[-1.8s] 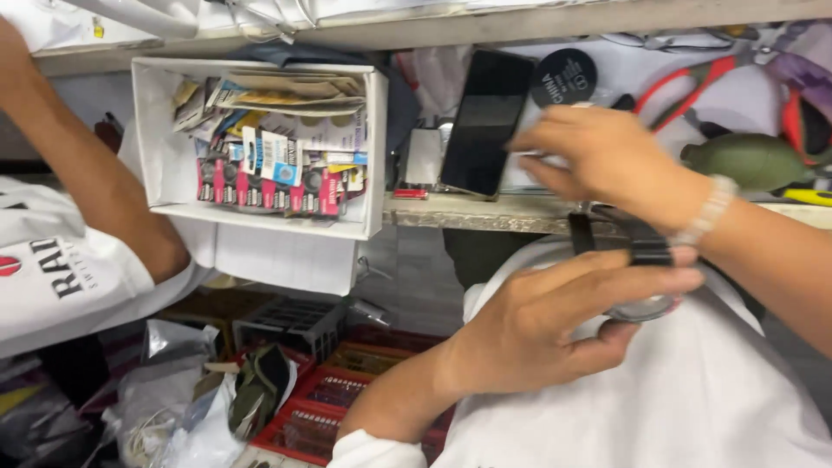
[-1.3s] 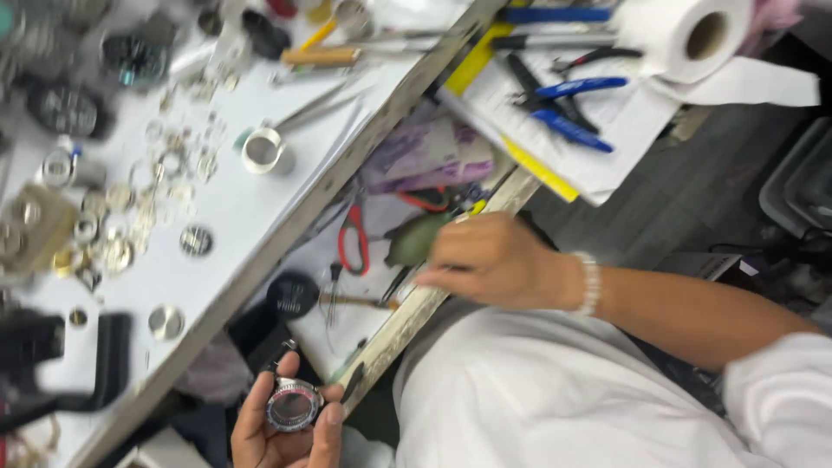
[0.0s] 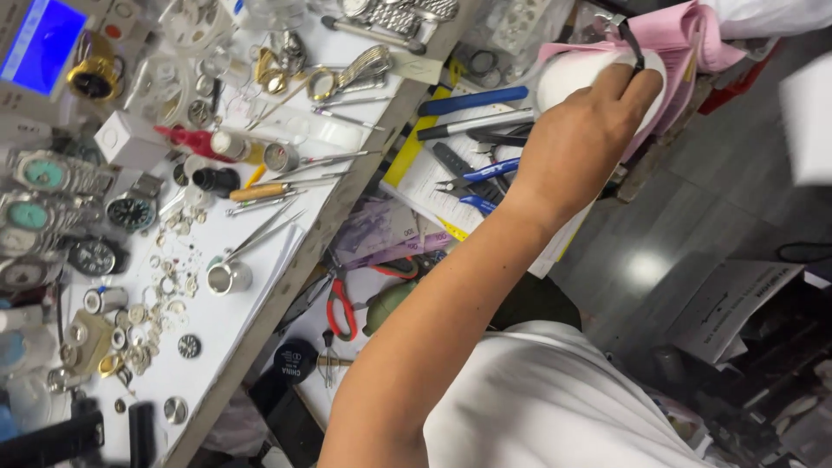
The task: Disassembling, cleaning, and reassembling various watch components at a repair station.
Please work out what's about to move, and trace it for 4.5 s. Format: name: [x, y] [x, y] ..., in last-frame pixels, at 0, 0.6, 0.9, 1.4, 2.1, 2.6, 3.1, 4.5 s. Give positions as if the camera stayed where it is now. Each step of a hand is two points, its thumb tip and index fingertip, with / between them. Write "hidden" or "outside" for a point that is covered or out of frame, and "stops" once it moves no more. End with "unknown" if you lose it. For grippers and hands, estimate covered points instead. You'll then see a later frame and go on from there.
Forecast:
watch case with red-blue bezel and black strap: [629, 47] [320, 401] [287, 438] [287, 422] [279, 432] [280, 425] [265, 456] [284, 437]
piece of white tissue: [809, 124] [331, 439] outside [289, 447] [260, 461] [287, 461] [265, 432] [292, 417]
left hand: [598, 117]/[628, 105] [356, 414]/[293, 376] [319, 455]/[268, 422] [318, 447]/[268, 406] [299, 445]/[256, 411] [316, 449]/[261, 415] outside/[245, 428] [301, 454]/[273, 408]
right hand: [751, 184]/[747, 173] [365, 380]/[361, 352] [320, 419]/[330, 409] [319, 373]/[319, 375] [311, 423]/[299, 390] [319, 426]/[321, 406] [326, 358]/[325, 357] [333, 390]/[333, 379]

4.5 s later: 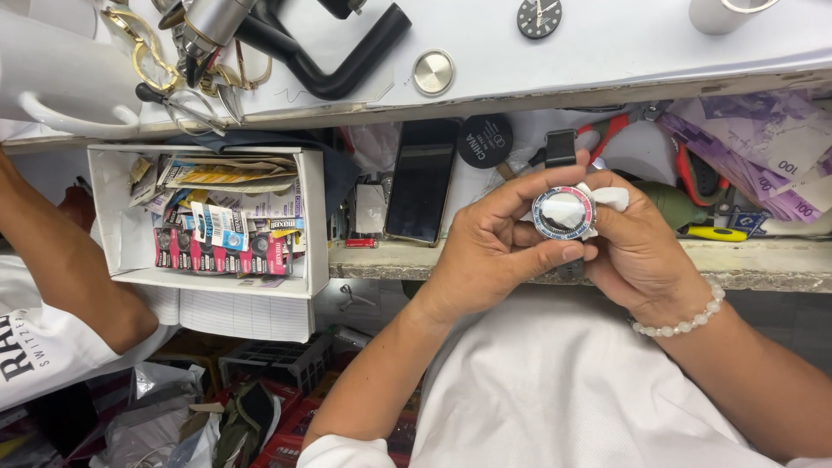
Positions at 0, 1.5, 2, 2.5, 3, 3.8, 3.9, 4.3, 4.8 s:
watch case with red-blue bezel and black strap: [563, 213] [561, 225] [566, 225] [560, 225] [553, 221] [561, 226] [558, 217] [537, 214] [537, 226]
piece of white tissue: [588, 204] [586, 209] [590, 204] [580, 212] [593, 207] [592, 202] [580, 199] [637, 206] [573, 222]
left hand: [578, 251]/[575, 171] [578, 262]/[583, 185] [582, 262]/[590, 190] [578, 260]/[584, 188] [573, 260]/[582, 185] [576, 257]/[576, 185] [574, 258]/[574, 184] [557, 246]/[544, 176] [539, 254]/[549, 178]
right hand: [573, 205]/[581, 196] [566, 215]/[567, 203] [570, 212]/[558, 202] [557, 221]/[543, 209] [572, 215]/[563, 207] [576, 203]/[565, 199] [559, 209]/[552, 207] [600, 214]/[605, 202] [543, 231]/[551, 217]

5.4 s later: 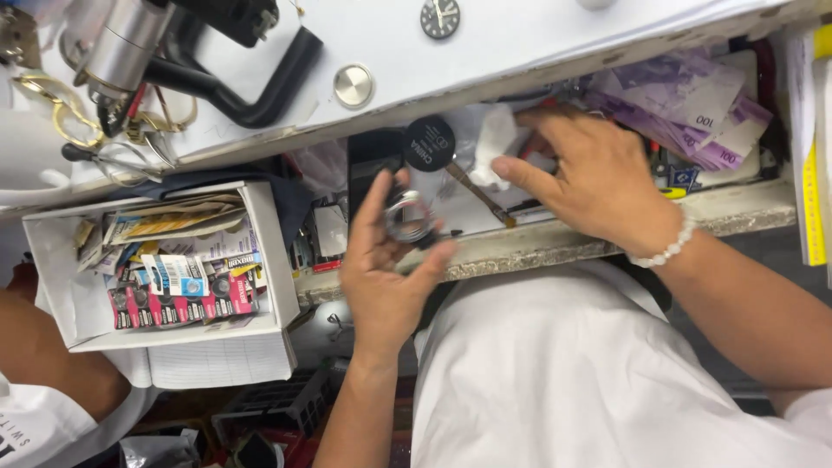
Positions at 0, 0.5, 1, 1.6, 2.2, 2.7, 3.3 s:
watch case with red-blue bezel and black strap: [408, 217] [353, 253] [468, 220] [450, 243] [438, 234] [469, 230] [491, 271]
green rubber air blower: hidden [608, 167] [529, 230] [475, 241] [587, 168] [563, 187] [537, 207]
left hand: [452, 246]/[384, 179] [327, 231]/[351, 228] [415, 190]/[492, 182] [408, 201]/[469, 229] [410, 209]/[425, 195] [435, 233]/[423, 217] [451, 289]/[434, 275]
right hand: [500, 171]/[526, 143] [595, 199]/[584, 141] [592, 200]/[533, 192] [500, 195]/[476, 202] [547, 184]/[566, 147] [524, 248]/[487, 204] [537, 275]/[541, 245]

